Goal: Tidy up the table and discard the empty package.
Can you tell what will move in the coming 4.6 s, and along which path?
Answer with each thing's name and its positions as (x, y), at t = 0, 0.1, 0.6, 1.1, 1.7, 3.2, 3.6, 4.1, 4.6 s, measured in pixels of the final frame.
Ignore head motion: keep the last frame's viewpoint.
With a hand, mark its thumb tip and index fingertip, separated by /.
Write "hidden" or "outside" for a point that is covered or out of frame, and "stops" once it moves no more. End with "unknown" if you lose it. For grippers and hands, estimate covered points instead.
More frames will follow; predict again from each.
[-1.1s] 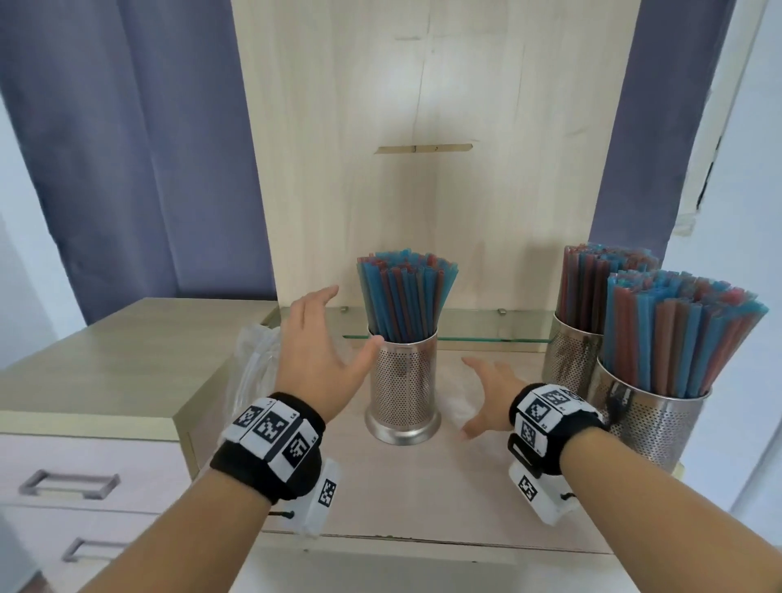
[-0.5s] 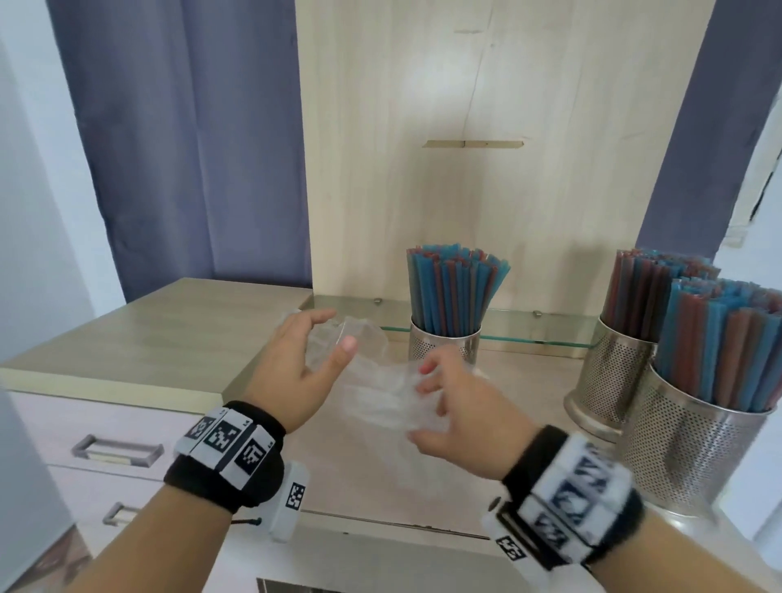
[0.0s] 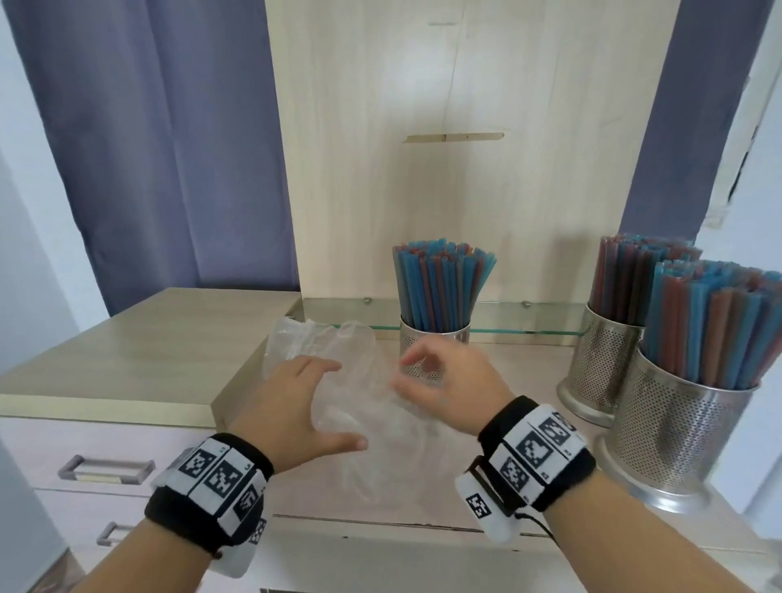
perforated steel holder with mostly blue straws: (437, 328) (437, 328) (451, 324) (456, 328) (460, 326) (469, 323) (461, 322) stops
perforated steel holder with red and blue straws: (690, 384) (690, 384) (690, 384) (690, 384) (620, 384) (539, 328) stops
thin translucent plastic bag: (375, 434) (375, 434) (375, 434) (375, 434) (375, 434) (375, 434) (375, 434) (402, 440) (456, 379)
left hand: (373, 439)/(345, 357) (392, 400)/(352, 322) (454, 371)/(414, 303) (462, 342)/(425, 309) (457, 338)/(423, 303) (456, 326)/(426, 296) (424, 326)/(389, 298) (385, 384)/(367, 348) (469, 443)/(436, 330)
right hand: (392, 375)/(407, 355) (432, 334)/(465, 307) (432, 341)/(458, 309) (648, 370)/(682, 310) (594, 386)/(630, 350) (526, 329)/(580, 303) (514, 341)/(561, 304) (406, 446)/(403, 391) (455, 336)/(453, 323)

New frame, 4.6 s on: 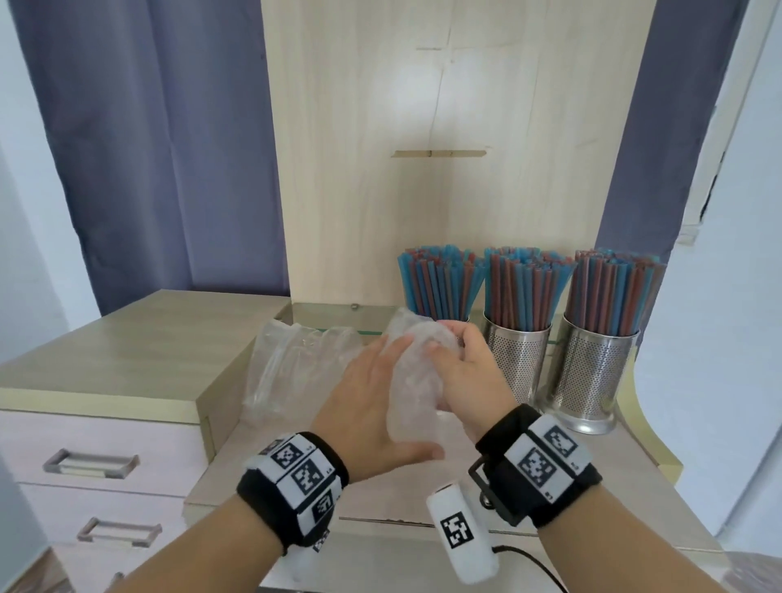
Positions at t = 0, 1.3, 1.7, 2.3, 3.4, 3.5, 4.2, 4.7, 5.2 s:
thin translucent plastic bag: (415, 373) (396, 366) (417, 372) (410, 445) (384, 473) (385, 465) (377, 444) (389, 442) (549, 491)
clear plastic zip package: (297, 369) (297, 369) (297, 369) (322, 360) (359, 418) (359, 410) (379, 428) (388, 441) (560, 491)
left hand: (439, 441)/(412, 333) (416, 393)/(382, 307) (393, 416)/(387, 339) (313, 387)/(333, 327) (369, 413)/(338, 409) (374, 429)/(364, 410) (387, 415)/(360, 401) (368, 463)/(378, 417) (531, 507)/(522, 448)
right hand: (430, 339)/(429, 327) (387, 417)/(392, 336) (402, 382)/(408, 355) (409, 456)/(389, 412) (384, 493)/(371, 434) (393, 472)/(380, 436) (386, 497)/(368, 410) (401, 437)/(393, 392) (546, 520)/(555, 455)

